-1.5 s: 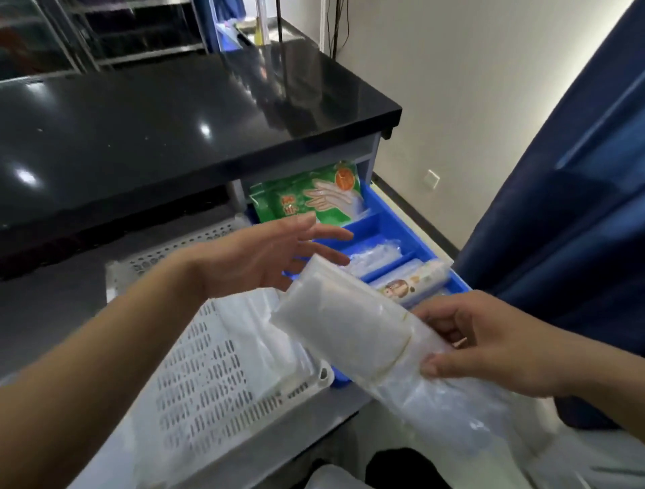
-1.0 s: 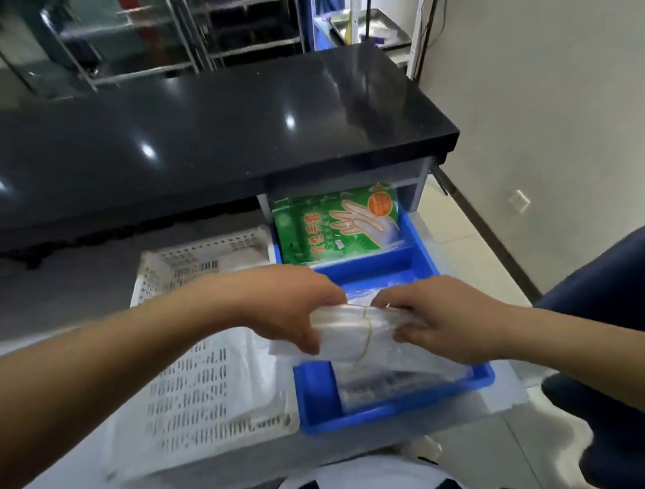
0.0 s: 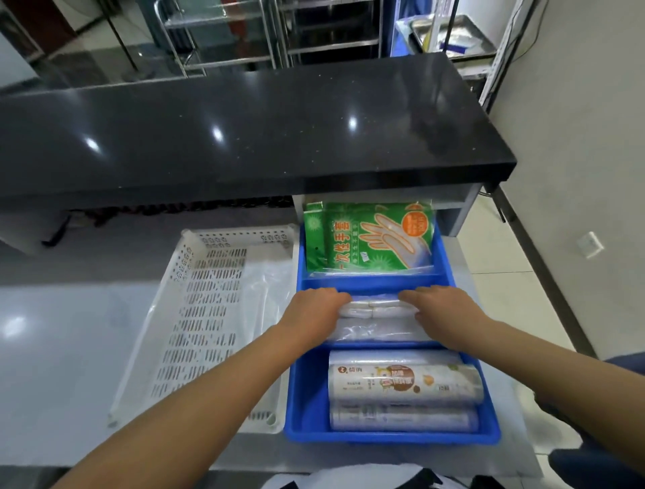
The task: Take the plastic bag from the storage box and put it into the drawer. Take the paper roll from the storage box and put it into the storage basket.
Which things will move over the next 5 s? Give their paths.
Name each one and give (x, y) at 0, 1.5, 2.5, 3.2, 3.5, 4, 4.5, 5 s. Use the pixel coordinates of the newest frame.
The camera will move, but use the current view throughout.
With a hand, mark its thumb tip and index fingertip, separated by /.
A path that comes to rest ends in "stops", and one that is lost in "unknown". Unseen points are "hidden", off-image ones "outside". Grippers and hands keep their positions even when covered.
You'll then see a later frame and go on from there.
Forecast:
bundle of clear plastic bags: (375, 311) (381, 292) hidden hidden hidden hidden hidden hidden
left hand: (330, 307)/(348, 298) (339, 334)/(323, 290) outside outside outside outside outside outside
right hand: (413, 310)/(394, 292) (370, 323)/(372, 288) outside outside outside outside outside outside

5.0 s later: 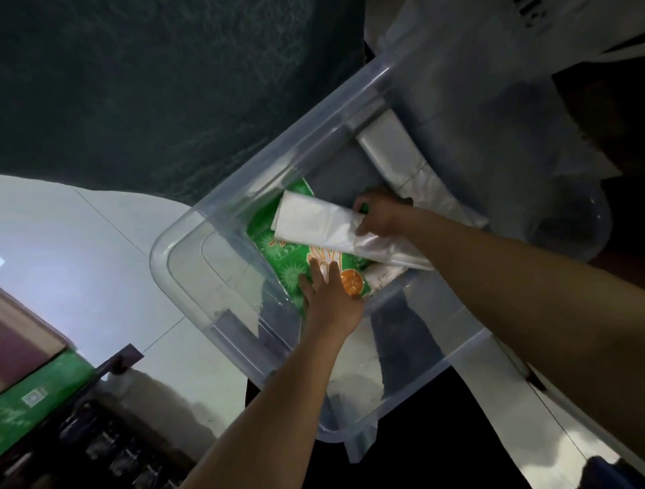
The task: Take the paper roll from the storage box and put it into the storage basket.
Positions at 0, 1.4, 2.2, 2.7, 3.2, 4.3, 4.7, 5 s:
white rubber-banded roll: (348, 232) (311, 246) (315, 242) (317, 290) outside outside outside outside
white rubber-banded roll: (413, 175) (413, 175) (410, 161) (522, 190) hidden hidden outside outside
left hand: (356, 297)/(332, 260) (333, 281)/(319, 249) (332, 276)/(317, 249) (363, 377)/(324, 315) unknown
right hand: (352, 237)/(353, 216) (398, 199)/(412, 177) (404, 172)/(410, 157) (527, 199)/(537, 214) unknown

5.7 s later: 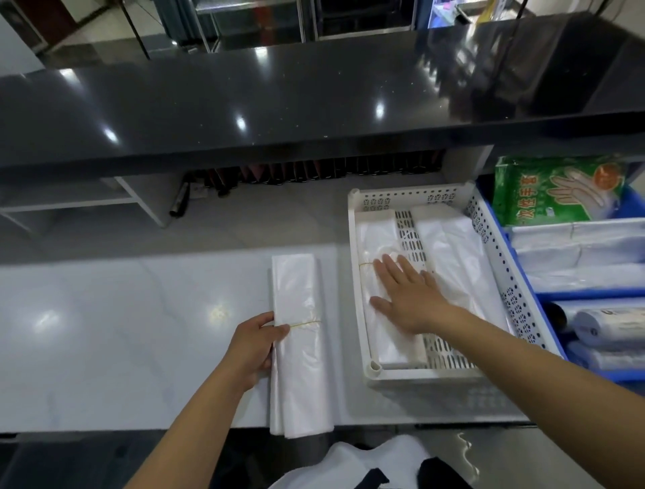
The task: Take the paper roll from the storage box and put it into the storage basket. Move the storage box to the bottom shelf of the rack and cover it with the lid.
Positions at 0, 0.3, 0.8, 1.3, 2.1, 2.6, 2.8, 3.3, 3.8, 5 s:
white rubber-banded roll: (299, 343) (299, 340) (296, 309) (388, 350) (389, 283) (387, 279) (387, 279) (387, 279) hidden hidden
left hand: (289, 330)/(293, 317) (289, 328)/(290, 313) (281, 288)/(290, 266) (357, 297)/(373, 291) (362, 276)/(361, 253) (361, 274)/(359, 254) (360, 274)/(359, 254) (316, 283)/(310, 263) outside outside
right hand: (371, 295)/(378, 258) (370, 294)/(380, 259) (327, 297)/(348, 266) (404, 331)/(400, 307) (382, 283)/(397, 263) (370, 268)/(377, 230) (366, 267)/(372, 236) (375, 275)/(380, 238) outside (86, 455)/(99, 412)

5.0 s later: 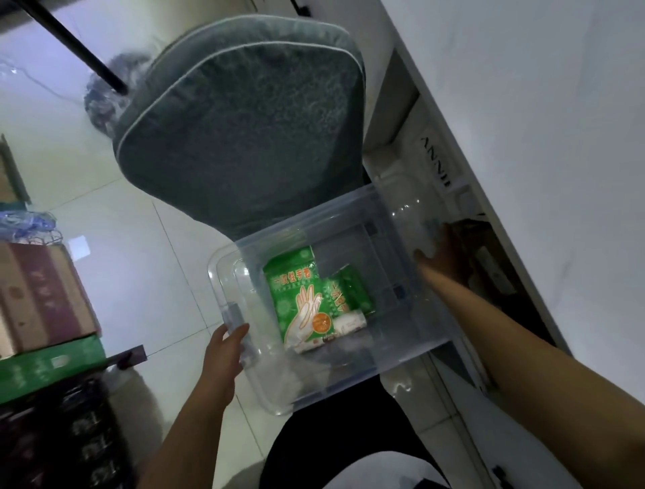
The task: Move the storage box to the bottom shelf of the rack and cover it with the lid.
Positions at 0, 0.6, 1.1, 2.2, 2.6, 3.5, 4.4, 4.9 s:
clear plastic storage box: (335, 294) (325, 348) outside outside outside outside outside outside
left hand: (247, 327)/(240, 324) (218, 345)/(221, 342) (206, 374)/(213, 369) outside outside outside outside outside
right hand: (412, 252)/(439, 226) (425, 295)/(437, 296) outside outside outside outside outside outside

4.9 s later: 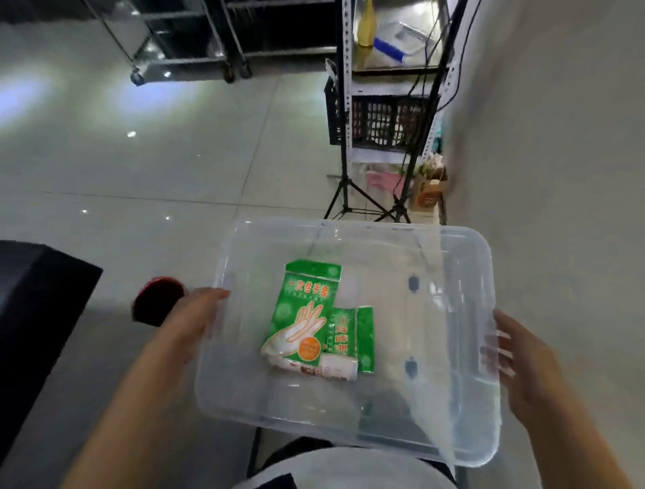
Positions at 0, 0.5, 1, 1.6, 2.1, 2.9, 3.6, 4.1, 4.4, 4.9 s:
clear plastic storage box: (351, 335) (266, 198) (170, 111) (160, 42) outside outside (289, 27) (312, 66) (315, 76) (308, 81)
left hand: (227, 294)/(224, 302) (179, 224)/(179, 230) (120, 185)/(122, 180) (82, 66)/(86, 61) outside outside (297, 13)/(296, 13) (320, 50)/(321, 54) (324, 58)/(324, 61) (323, 56)/(330, 57)
right hand: (490, 312)/(479, 322) (311, 115)/(322, 127) (170, 9)/(186, 29) outside/(204, 2) outside outside (291, 44)/(290, 46) (312, 85)/(310, 87) (317, 97)/(315, 101) (321, 88)/(330, 92)

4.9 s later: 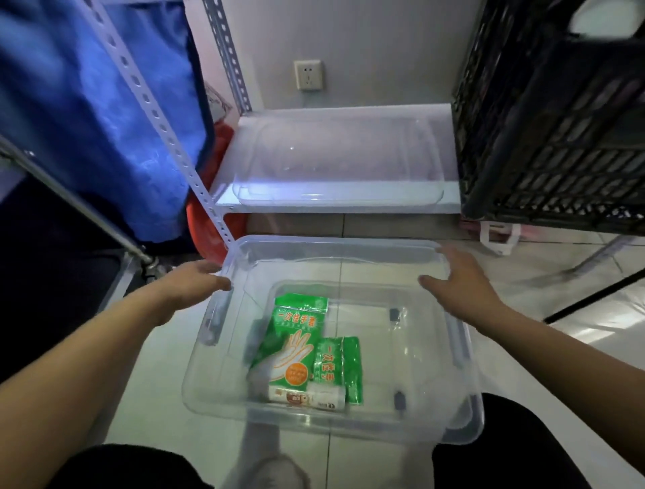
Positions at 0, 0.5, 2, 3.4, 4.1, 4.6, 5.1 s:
clear plastic storage box: (335, 338) (335, 338) (335, 338) (335, 338) (335, 338) (327, 354) (324, 353)
clear plastic box lid: (341, 159) (336, 168) (354, 222) (330, 332) (332, 333) (327, 331) (323, 321)
left hand: (229, 286)/(226, 272) (273, 310)/(267, 272) (194, 225)/(183, 224) (228, 319)/(210, 305) (220, 322)/(216, 313) (211, 349)/(207, 329) (178, 388)/(185, 348)
right hand: (421, 280)/(435, 252) (391, 227)/(377, 212) (433, 112)/(426, 65) (455, 334)/(478, 329) (445, 349)/(452, 332) (450, 373)/(459, 352) (465, 389)/(465, 352)

